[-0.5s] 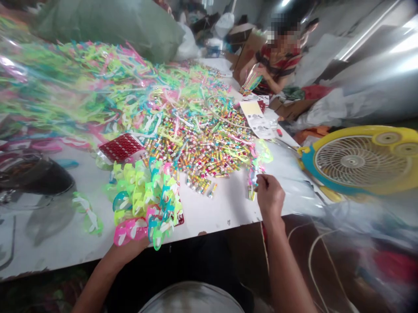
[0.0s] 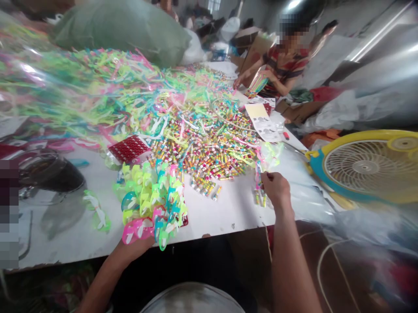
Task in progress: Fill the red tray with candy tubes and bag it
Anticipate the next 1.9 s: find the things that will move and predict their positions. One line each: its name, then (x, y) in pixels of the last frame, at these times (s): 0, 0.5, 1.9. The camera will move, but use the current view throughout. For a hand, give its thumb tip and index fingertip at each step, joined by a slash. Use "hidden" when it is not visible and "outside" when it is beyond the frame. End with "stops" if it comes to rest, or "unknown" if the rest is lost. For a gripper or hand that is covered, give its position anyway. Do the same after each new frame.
candy tube with green toy top: (263, 170) (236, 193) (179, 212)
left hand: (166, 230)/(156, 238) (167, 228)/(165, 223) unknown
right hand: (259, 174)/(259, 181) (237, 193)/(239, 194) (192, 227)/(182, 224)

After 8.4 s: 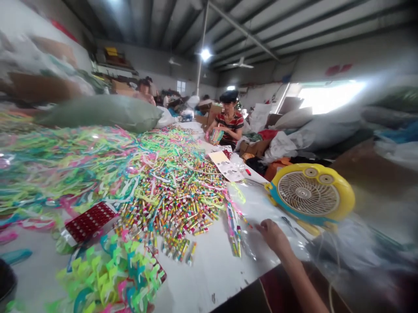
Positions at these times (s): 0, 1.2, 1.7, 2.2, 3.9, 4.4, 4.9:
clear plastic bag: (261, 235) (246, 283) (241, 296) (236, 308) (142, 305) (72, 245) (82, 234)
right hand: (259, 226)/(261, 229) (245, 248)/(247, 255) unknown

